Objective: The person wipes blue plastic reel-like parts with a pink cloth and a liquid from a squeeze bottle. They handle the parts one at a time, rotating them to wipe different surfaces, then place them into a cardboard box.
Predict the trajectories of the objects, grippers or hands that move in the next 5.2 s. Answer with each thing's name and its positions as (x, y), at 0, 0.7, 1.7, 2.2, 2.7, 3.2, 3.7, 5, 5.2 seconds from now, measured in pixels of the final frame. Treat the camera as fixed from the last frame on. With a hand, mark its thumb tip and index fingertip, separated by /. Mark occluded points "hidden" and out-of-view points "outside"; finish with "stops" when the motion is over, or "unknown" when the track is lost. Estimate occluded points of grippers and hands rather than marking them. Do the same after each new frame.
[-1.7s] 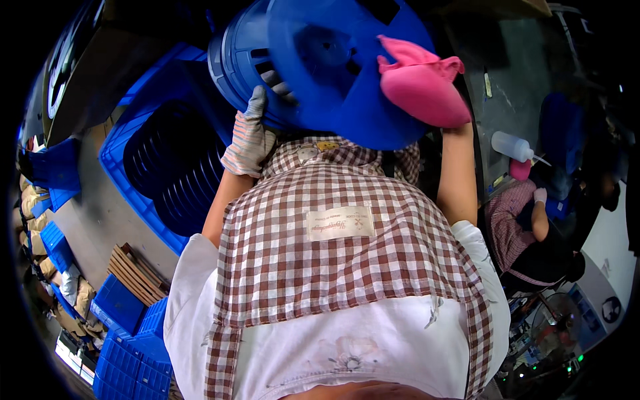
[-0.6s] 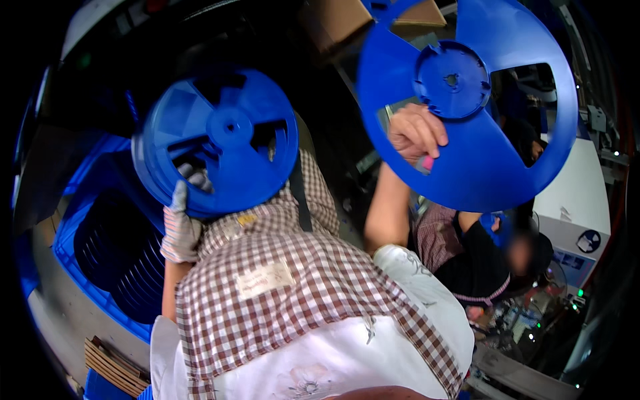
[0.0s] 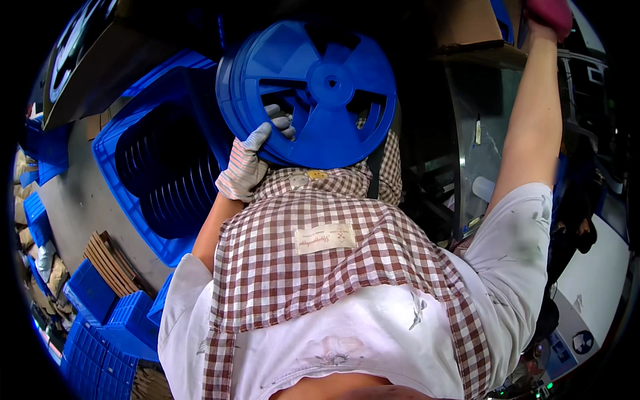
pink cloth: (550, 14) (242, 91) (399, 79) (320, 143) (307, 62) (339, 154) (302, 170) (548, 237) (556, 230)
blue plastic reel disc: (331, 84) (339, 87) (336, 83) (335, 73) (331, 86) (344, 86) (343, 86) (479, 130) (484, 125)
left hand: (268, 123)/(274, 108) (276, 133)/(276, 114) (272, 126)/(271, 108) (256, 105)/(270, 100) (280, 130)/(280, 108) (274, 123)/(280, 110) (270, 114)/(280, 115) (275, 105)/(287, 98) (276, 105)/(287, 99)
right hand: outside (256, 72)/(254, 56) (389, 78)/(402, 75) (326, 135)/(323, 127) (315, 55)/(322, 39) (350, 146)/(343, 134) (295, 176)/(293, 152) (554, 224)/(548, 213) (564, 210)/(552, 207)

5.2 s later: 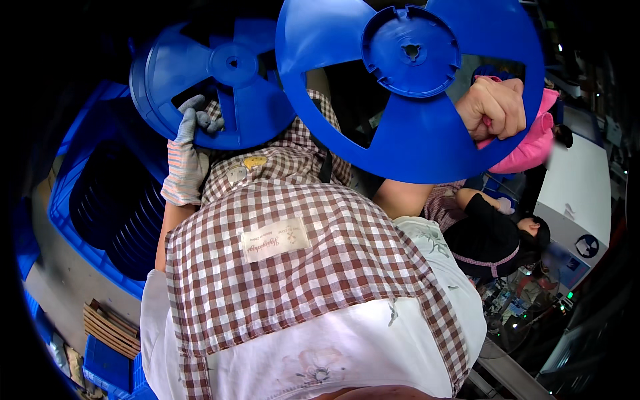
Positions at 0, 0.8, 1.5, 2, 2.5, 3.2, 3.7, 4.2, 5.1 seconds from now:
pink cloth: (527, 140) hidden outside (165, 111) (209, 105) (236, 111) (259, 106) (218, 160) (480, 125)
blue plastic reel disc: (411, 53) hidden outside hidden hidden hidden hidden hidden hidden
blue plastic reel disc: (233, 64) (230, 62) (233, 61) (247, 76) (244, 73) (234, 59) (215, 56) (230, 58) (327, 32)
left hand: (190, 108)/(202, 98) (187, 112)/(200, 103) (183, 124)/(186, 110) (195, 137)/(196, 126) (196, 136)/(194, 122) (184, 119)/(185, 106) (159, 117)/(177, 113) (163, 111)/(189, 100) (193, 87)/(215, 78)

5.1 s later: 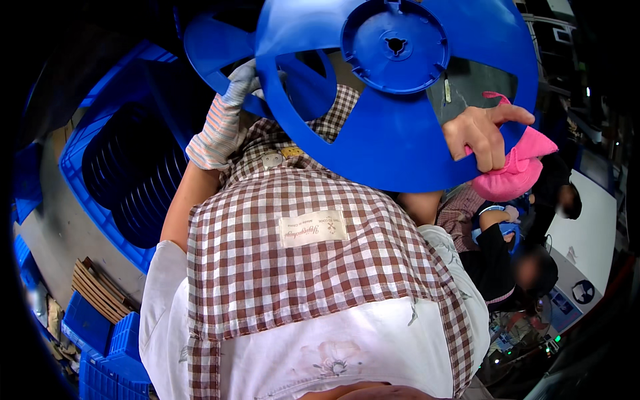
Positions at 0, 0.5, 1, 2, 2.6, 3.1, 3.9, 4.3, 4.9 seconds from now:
pink cloth: (514, 165) (495, 147) (581, 173) (262, 46) (293, 22) (322, 48) (363, 73) (229, 129) (460, 122)
blue plastic reel disc: (395, 47) (378, 48) (510, 9) hidden hidden hidden hidden hidden hidden
blue plastic reel disc: (250, 60) (229, 58) (254, 48) (279, 80) (300, 77) (294, 78) (280, 63) (289, 66) (380, 51)
left hand: (249, 66)/(269, 63) (259, 85)/(268, 76) (240, 78)/(256, 69) (209, 97)/(226, 93) (245, 118)/(239, 102) (235, 121)/(235, 111) (205, 95)/(218, 90) (197, 94)/(233, 87) (377, 189)/(371, 138)
right hand: (511, 159)/(536, 116) (495, 125)/(496, 86) (581, 146)/(591, 88) (257, 38)/(265, 17) (287, 13)/(286, 5) (325, 53)/(327, 43) (361, 70)/(367, 59) (237, 124)/(227, 111) (434, 100)/(446, 75)

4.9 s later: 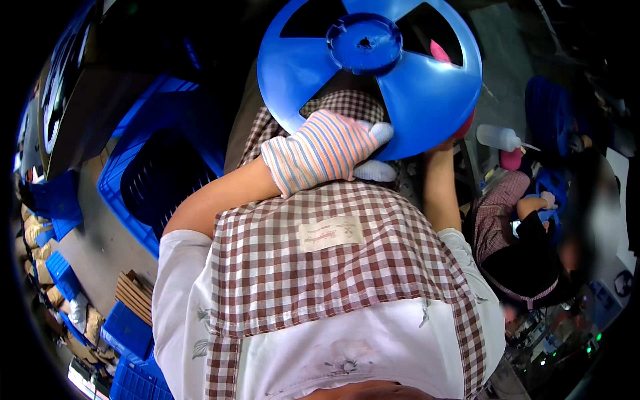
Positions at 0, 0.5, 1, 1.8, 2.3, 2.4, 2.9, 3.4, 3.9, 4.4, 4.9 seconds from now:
pink cloth: (455, 95) (461, 81) (456, 81) outside outside outside stops
blue plastic reel disc: (365, 45) (384, 59) (295, 42) (212, 86) (223, 47) (205, 59) (197, 17) (174, 53) (136, 74) (66, 112) (50, 209)
left hand: (387, 179)/(378, 131) (365, 163)/(374, 151) (166, 96)/(195, 79) (133, 148)/(147, 131) (119, 143)/(129, 122) (114, 147)/(124, 128) (109, 102)/(129, 80) (113, 160)/(111, 133) (95, 193)/(104, 159) (72, 207)/(76, 192) (73, 267)/(73, 257)
right hand: (433, 81)/(441, 54) (432, 76)/(448, 48) (452, 58)/(452, 38) outside outside unknown

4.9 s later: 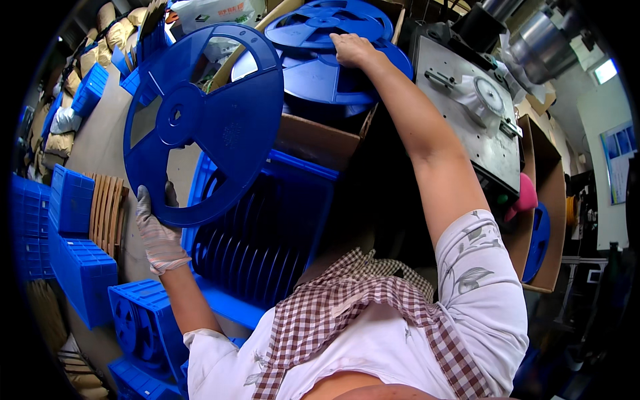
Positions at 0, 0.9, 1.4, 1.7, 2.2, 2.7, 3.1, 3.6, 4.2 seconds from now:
blue plastic reel disc: (182, 116) (336, 29) hidden hidden hidden hidden hidden hidden hidden
blue plastic reel disc: (328, 27) (454, 125) (413, 216) (433, 278) (422, 280) (432, 289) (434, 292) (458, 281) (436, 286)
left hand: (143, 185)/(150, 175) (298, 30)/(298, 38) (316, 181)/(335, 172) (361, 232)/(374, 224) (374, 226)/(383, 201) (390, 232)/(392, 227) (402, 232)/(403, 224) (396, 254)/(401, 248) (380, 236)/(382, 220)
right hand: (340, 48)/(333, 38) (476, 211)/(488, 190) (451, 312)/(474, 277) (476, 282)/(468, 267) (456, 285)/(451, 283) (481, 281)/(475, 264) (476, 274)/(480, 264) (493, 289)/(494, 274) (479, 277)/(482, 271)

